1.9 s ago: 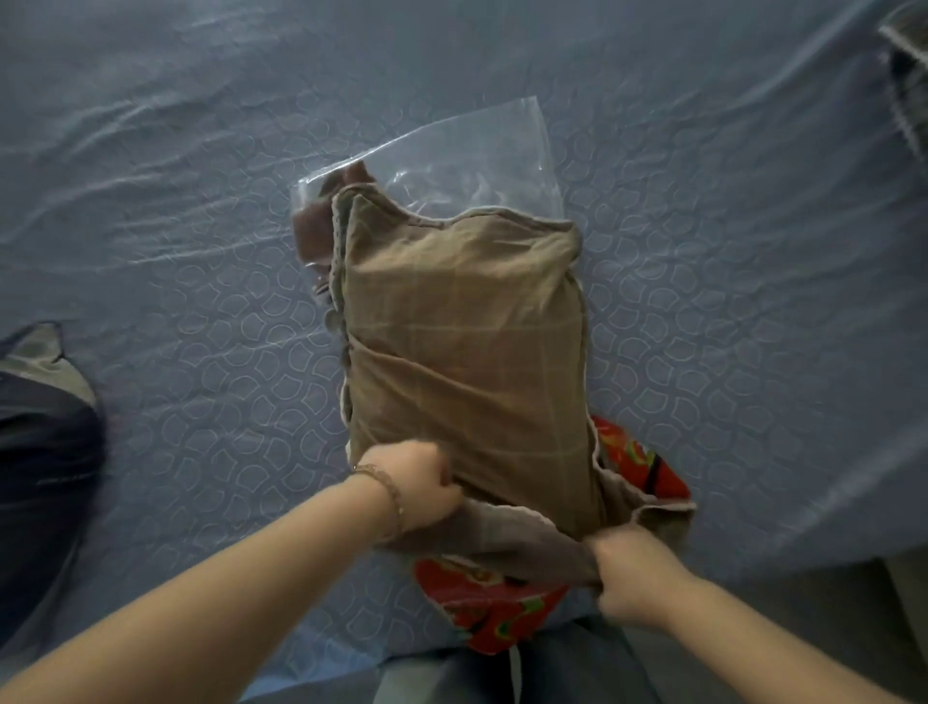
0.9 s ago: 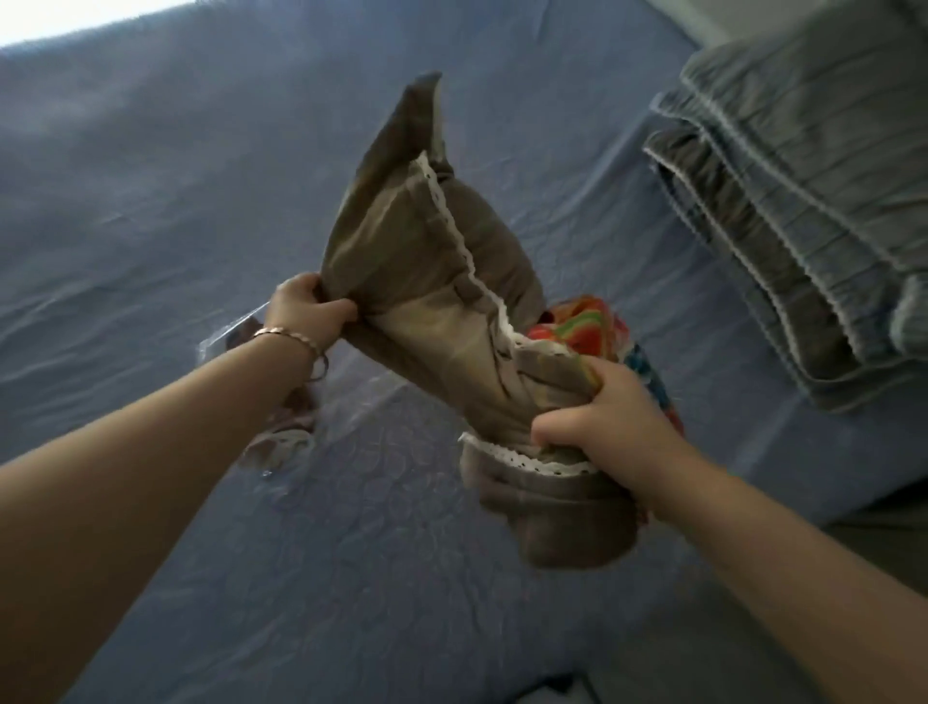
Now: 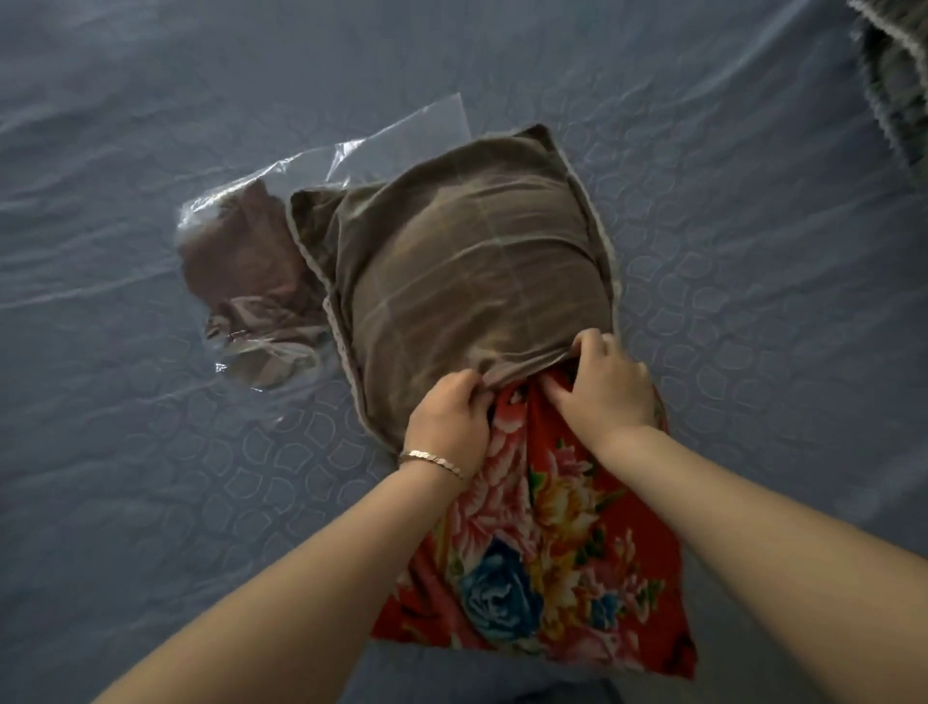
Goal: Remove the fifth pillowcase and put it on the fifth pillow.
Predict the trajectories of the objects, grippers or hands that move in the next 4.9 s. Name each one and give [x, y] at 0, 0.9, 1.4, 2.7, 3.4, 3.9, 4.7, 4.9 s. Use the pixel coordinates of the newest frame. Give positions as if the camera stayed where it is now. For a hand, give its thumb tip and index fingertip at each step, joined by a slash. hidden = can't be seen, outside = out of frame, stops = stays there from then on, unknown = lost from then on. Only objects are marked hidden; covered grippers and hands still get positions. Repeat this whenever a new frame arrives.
brown plaid pillowcase: [464, 276] [530, 332] [535, 340] [543, 343] [507, 310] [530, 327] [472, 338] [471, 364]
red floral pillow: [529, 523] [545, 547] [549, 540] [557, 531] [556, 523] [557, 526] [525, 569] [535, 603]
left hand: [484, 382]/[480, 384] [489, 368]/[463, 353] [466, 332]/[450, 339] [557, 274]/[525, 248] [433, 190]/[412, 211] [468, 209]/[462, 186] [358, 497]/[346, 462] [374, 549]/[378, 528]
right hand: [544, 367]/[575, 343] [624, 440]/[625, 432] [608, 346]/[619, 345] [610, 382]/[614, 376] [597, 380]/[587, 388] [666, 402]/[672, 418] [572, 460]/[579, 465] [619, 487]/[605, 498]

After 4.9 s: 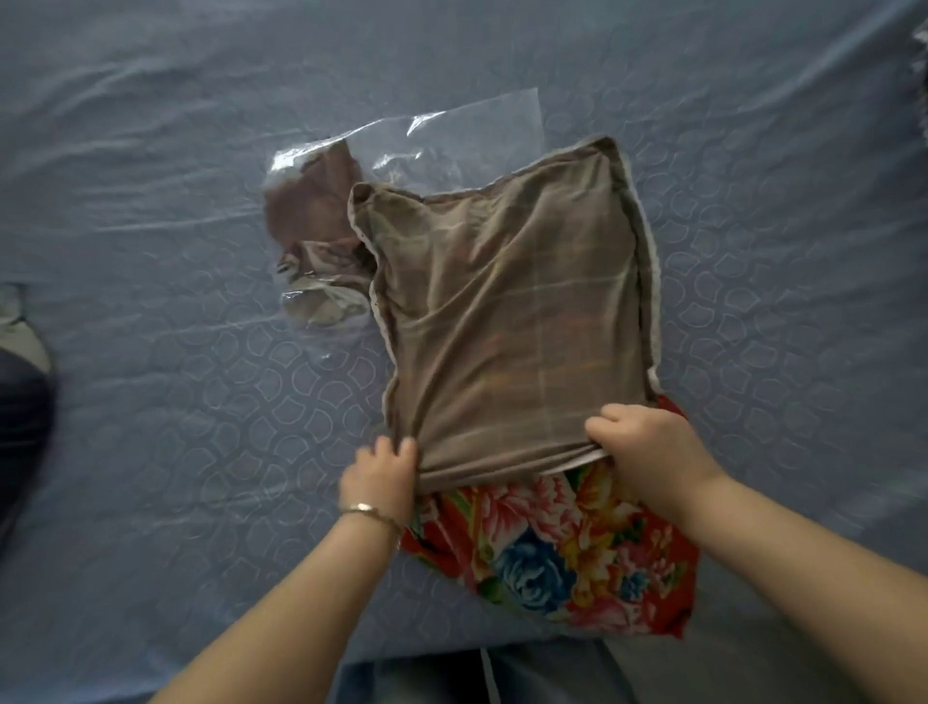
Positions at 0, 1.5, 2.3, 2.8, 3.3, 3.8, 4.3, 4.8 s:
brown plaid pillowcase: [512, 319] [565, 297] [662, 8] [657, 123] [654, 132] [647, 112] [670, 85] [630, 195]
red floral pillow: [544, 537] [718, 519] [830, 212] [682, 323] [694, 324] [722, 230] [652, 250] [593, 352]
left hand: [401, 477]/[406, 460] [733, 423]/[712, 431] [431, 206]/[426, 181] [516, 333]/[525, 333] unknown
right hand: [636, 442]/[621, 450] [699, 487]/[767, 381] [914, 2]/outside [780, 245]/[819, 192] [773, 272]/[809, 205] [897, 54]/[917, 69] [776, 102]/[822, 102] [545, 370]/[582, 304]

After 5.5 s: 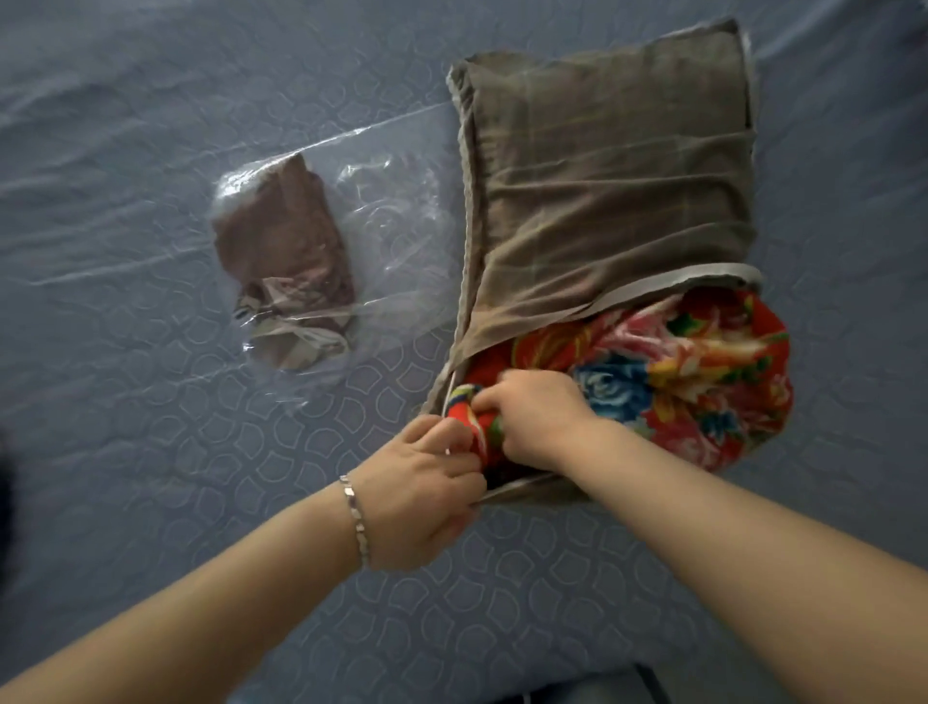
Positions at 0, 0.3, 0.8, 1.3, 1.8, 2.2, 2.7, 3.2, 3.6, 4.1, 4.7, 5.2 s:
brown plaid pillowcase: [602, 203] [594, 202] [598, 227] [655, 212] [693, 198] [714, 208] [697, 230] [667, 252] [675, 238] [636, 281] [649, 267] [631, 256]
red floral pillow: [624, 377] [613, 379] [622, 393] [644, 378] [777, 366] [747, 342] [730, 362] [758, 394] [725, 363] [673, 431] [666, 417] [624, 390]
left hand: [478, 507]/[466, 506] [480, 490]/[461, 487] [538, 460]/[503, 444] [747, 442]/[764, 395] [721, 394]/[676, 352] [792, 413]/[784, 405] [813, 400]/[793, 372] [683, 367]/[655, 375] [677, 293]/[665, 292] [506, 420]/[502, 404] [588, 459]/[590, 445] [536, 411]/[510, 424]
right hand: [492, 416]/[459, 400] [487, 470]/[470, 455] [619, 589]/[617, 548] [683, 590]/[667, 587] [816, 455]/[801, 455] [869, 468]/[836, 484] [874, 506]/[894, 476] [792, 407]/[794, 436] [762, 329]/[792, 267] [756, 378]/[732, 381] [649, 457]/[675, 479] [597, 451]/[634, 464]

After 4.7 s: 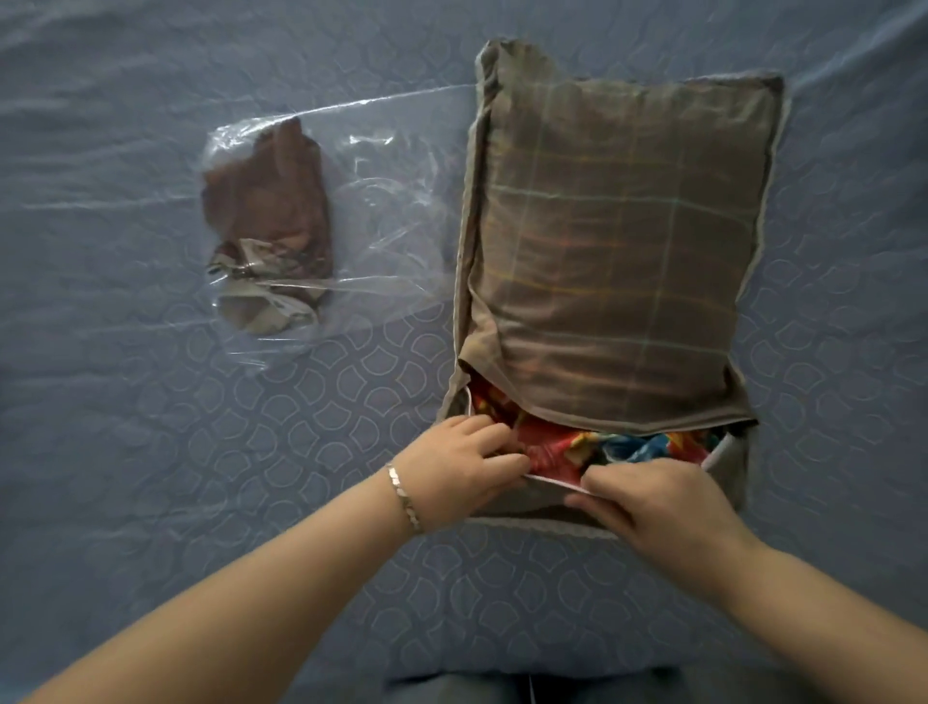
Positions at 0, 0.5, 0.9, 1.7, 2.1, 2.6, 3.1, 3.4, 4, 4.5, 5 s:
brown plaid pillowcase: [609, 290] [587, 278] [586, 283] [575, 287] [571, 300] [572, 298] [574, 298] [574, 301] [568, 306] [585, 300] [582, 299]
red floral pillow: [587, 446] [546, 413] [557, 418] [580, 429] [580, 429] [580, 429] [580, 429] [580, 429] [647, 407] [686, 424] hidden
left hand: [516, 471]/[521, 458] [470, 416]/[452, 423] [441, 337]/[421, 365] [397, 362]/[403, 344] [405, 372]/[389, 349] [413, 380]/[412, 366] [415, 379]/[415, 369] [417, 379]/[420, 371] [355, 352]/[347, 339] [550, 408]/[538, 390] [533, 389]/[507, 355]
right hand: [564, 481]/[595, 506] [509, 468]/[549, 486] [526, 339]/[553, 357] [394, 354]/[408, 336] [392, 355]/[400, 366] [416, 367]/[417, 364] [423, 369]/[412, 370] [421, 350]/[421, 342] [508, 415]/[519, 433] [565, 411]/[557, 402] [690, 402]/[700, 427]

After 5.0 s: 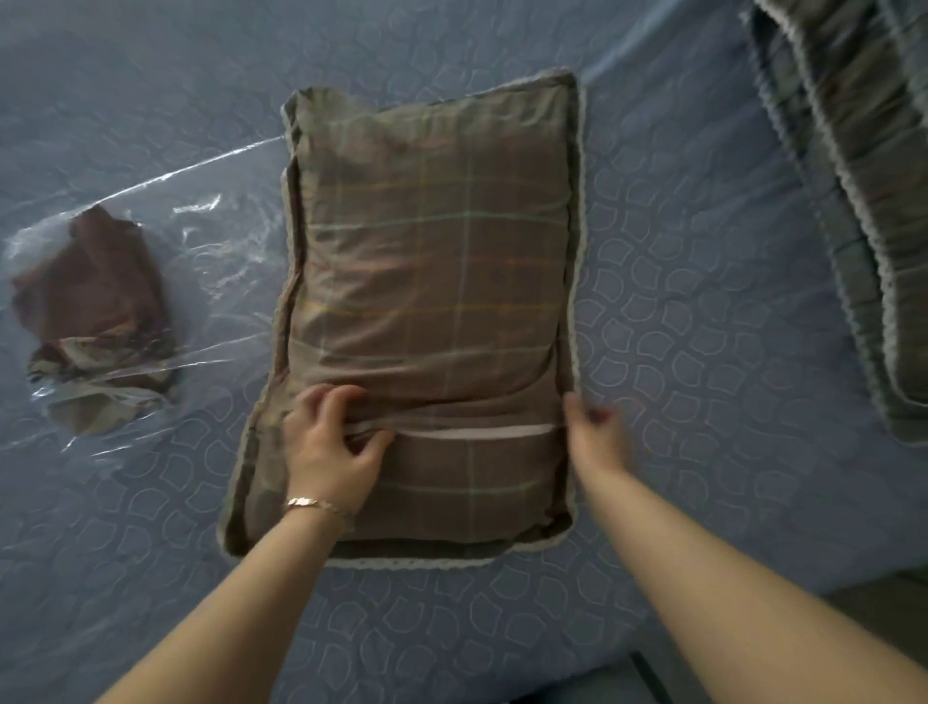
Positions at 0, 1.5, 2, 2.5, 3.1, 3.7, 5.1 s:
brown plaid pillowcase: [423, 319] hidden hidden outside outside outside outside

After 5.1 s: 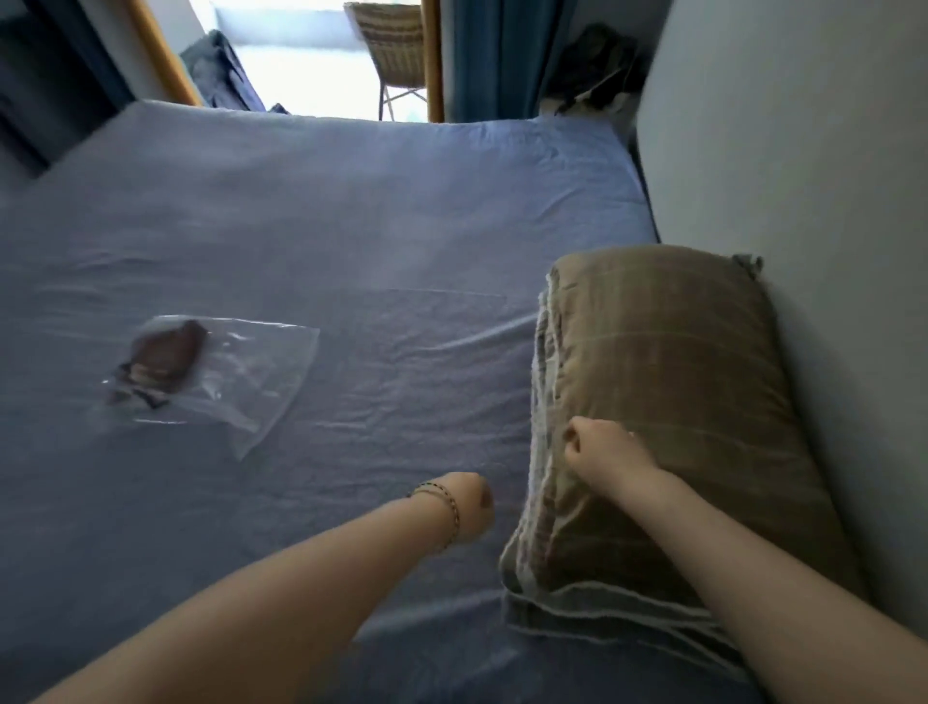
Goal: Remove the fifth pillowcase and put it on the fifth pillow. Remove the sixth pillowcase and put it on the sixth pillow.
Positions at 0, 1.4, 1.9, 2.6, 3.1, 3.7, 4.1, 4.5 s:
clear plastic bag: [215, 377] [215, 377] [64, 428] outside outside outside outside [9, 305]
reddish-brown pillowcase: [160, 363] [160, 363] [23, 413] outside outside outside stops
left hand: [493, 500]/[485, 500] outside outside outside outside outside outside outside
right hand: [570, 437]/[565, 434] [146, 415]/[160, 407] [7, 379]/outside outside outside outside outside [1, 440]/[41, 433]

